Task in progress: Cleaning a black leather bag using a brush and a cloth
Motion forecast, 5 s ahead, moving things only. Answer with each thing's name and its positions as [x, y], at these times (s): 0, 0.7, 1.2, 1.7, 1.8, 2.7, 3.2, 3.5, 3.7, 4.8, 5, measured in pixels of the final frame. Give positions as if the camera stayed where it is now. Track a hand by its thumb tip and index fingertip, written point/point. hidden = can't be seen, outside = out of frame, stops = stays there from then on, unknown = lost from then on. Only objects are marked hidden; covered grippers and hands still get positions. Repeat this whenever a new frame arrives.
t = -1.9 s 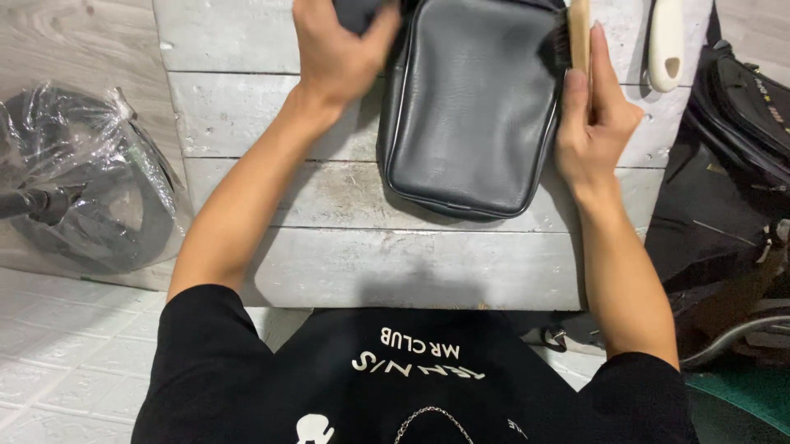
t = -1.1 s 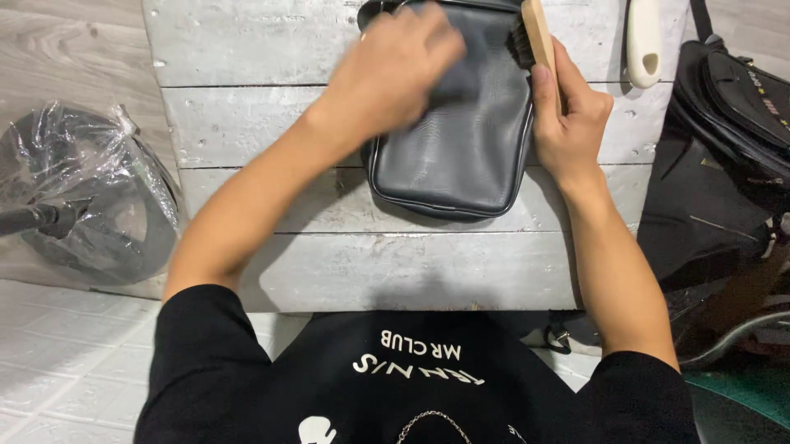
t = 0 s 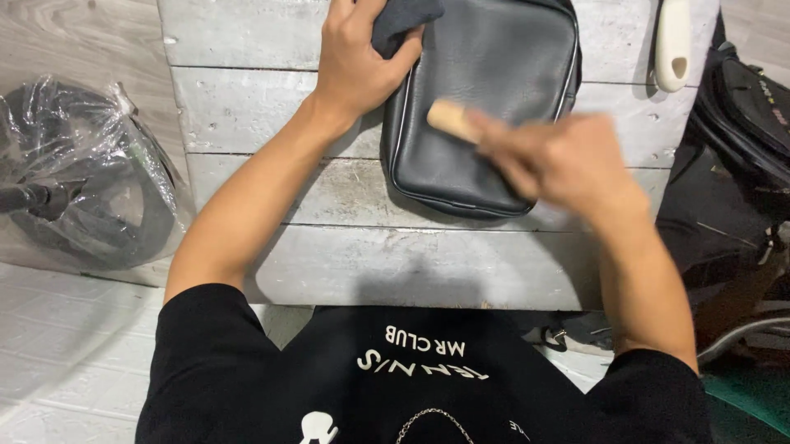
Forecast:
wooden brush with dark bristles: [467, 127] [501, 100] [473, 176] [490, 181] [460, 173] [504, 122] [543, 78] stops
dark blue-grey cloth: [402, 21] [402, 20] [403, 18] [404, 24] [404, 23] [406, 18] [447, 34] [465, 106] [465, 111] [451, 148] [487, 148]
left hand: [412, 27]/outside [412, 27]/[404, 3] [410, 28]/outside [412, 27]/[405, 10] [412, 27]/[405, 7] [411, 27]/outside [428, 76]/[457, 42] [481, 82]/[494, 77] [468, 101]/[493, 83] [463, 137]/[478, 125] [457, 168]/[486, 136]
right hand: [495, 136]/[478, 112] [515, 128]/[505, 100] [506, 191]/[486, 161] [514, 199]/[489, 169] [492, 197]/[474, 166] [514, 150]/[510, 113] [553, 109]/[567, 76] [552, 109]/[563, 75] stops

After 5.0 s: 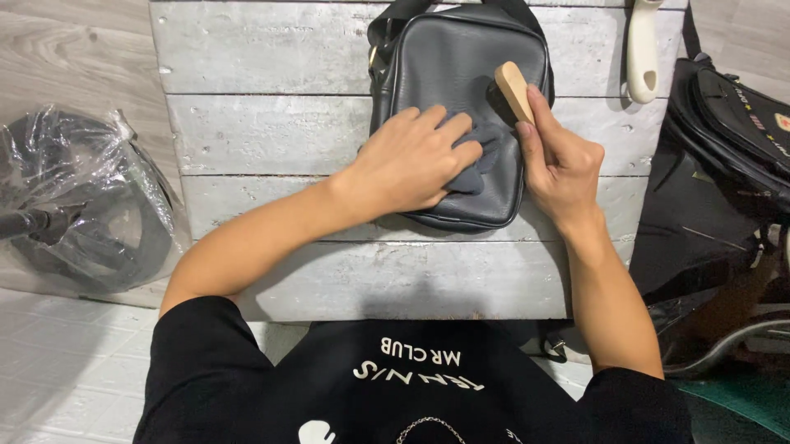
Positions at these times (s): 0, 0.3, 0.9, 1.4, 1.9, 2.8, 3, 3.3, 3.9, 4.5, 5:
wooden brush with dark bristles: [513, 97] [515, 97] [513, 98] [513, 98] [509, 99] [456, 67] [436, 143] [463, 109] [426, 208] [447, 185] [439, 191]
dark blue-grey cloth: [467, 163] [413, 71] [463, 154] [458, 158] [418, 96] [379, 74] stops
left hand: [440, 183]/[465, 152] [415, 85]/[425, 76] [443, 182]/[464, 173] [446, 190]/[470, 177] [391, 114]/[417, 93] [388, 92]/[383, 64] [386, 98]/[382, 65] [390, 102]/[379, 69] [396, 83]/[382, 64] [392, 88]/[385, 66] [394, 90]/[384, 65]
right hand: [524, 128]/[529, 95] [527, 126]/[530, 94] [523, 129]/[528, 97] [524, 128]/[528, 95] [518, 139]/[518, 103] [469, 99]/[465, 63] [457, 171]/[446, 137] [475, 144]/[471, 108] [461, 220]/[446, 194] [469, 210]/[458, 179] [466, 216]/[453, 186]

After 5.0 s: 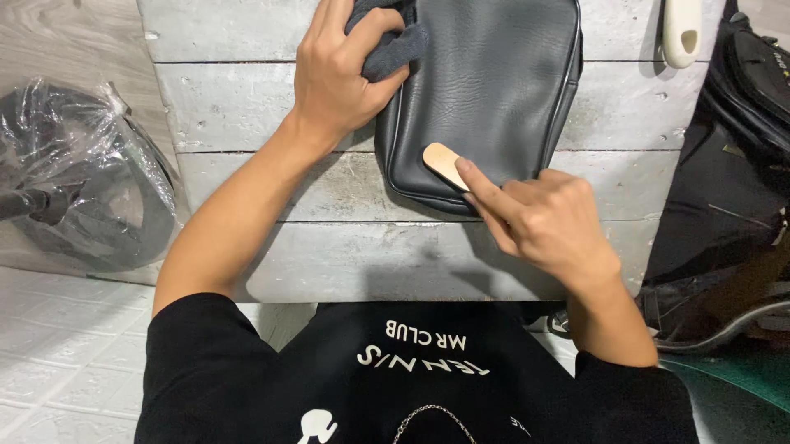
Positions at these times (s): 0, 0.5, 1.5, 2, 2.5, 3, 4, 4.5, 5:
wooden brush with dark bristles: [453, 171] [471, 121] [564, 44] [563, 46] [561, 46] [560, 44] [545, 49] stops
dark blue-grey cloth: [393, 42] [392, 41] [456, 86] [468, 76] [476, 74] [478, 106] [481, 168] [482, 172] [483, 175]
left hand: [405, 59]/[395, 29] [404, 63]/[397, 29] [492, 162]/[500, 138] [488, 155]/[516, 107] [476, 138]/[493, 64] unknown
right hand: [481, 198]/[468, 166] [504, 138]/[490, 104] [568, 85]/[592, 44] [566, 86]/[591, 45] [566, 85]/[590, 44] [565, 83]/[589, 43] [554, 84]/[572, 44] stops

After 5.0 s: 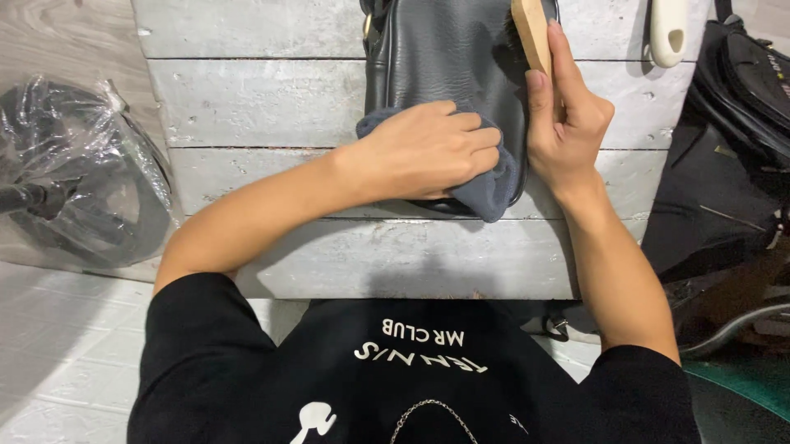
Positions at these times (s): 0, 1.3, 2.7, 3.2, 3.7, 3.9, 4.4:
wooden brush with dark bristles: [531, 39] [534, 33] [536, 38] [559, 30] [562, 36] [555, 35] [550, 40]
dark blue-grey cloth: [474, 166] [427, 163] [463, 46] [507, 113] [495, 66] [425, 54] [420, 123]
left hand: [458, 178]/[465, 160] [415, 164]/[426, 147] [454, 41]/[458, 42] [508, 79]/[515, 79] [489, 50]/[504, 42] [412, 44]/[421, 44] [408, 110]/[412, 113]
right hand: [540, 74]/[559, 33] [542, 73]/[558, 30] [544, 76]/[560, 34] [561, 73]/[582, 29] [547, 67]/[584, 22] [546, 63]/[578, 18] [544, 66]/[571, 21]

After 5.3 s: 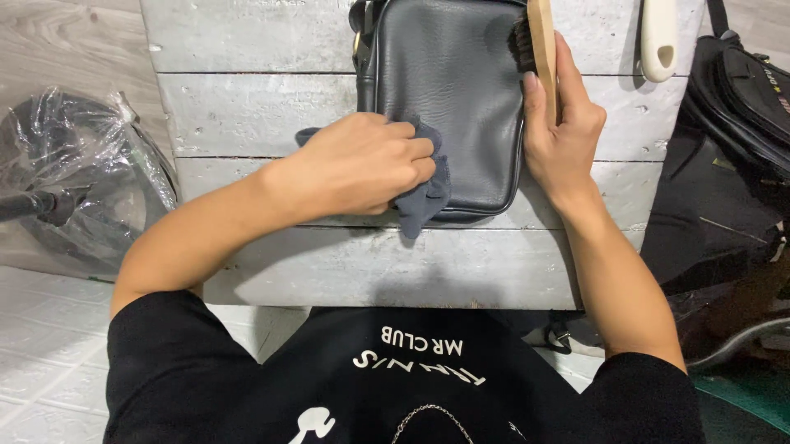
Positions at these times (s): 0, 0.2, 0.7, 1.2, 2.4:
dark blue-grey cloth: [417, 185] [441, 184] [429, 178] [427, 146] [450, 182]
left hand: [407, 173]/[407, 172] [450, 161]/[440, 167] [423, 153]/[425, 154] [414, 113]/[420, 120] [444, 164]/[448, 164]

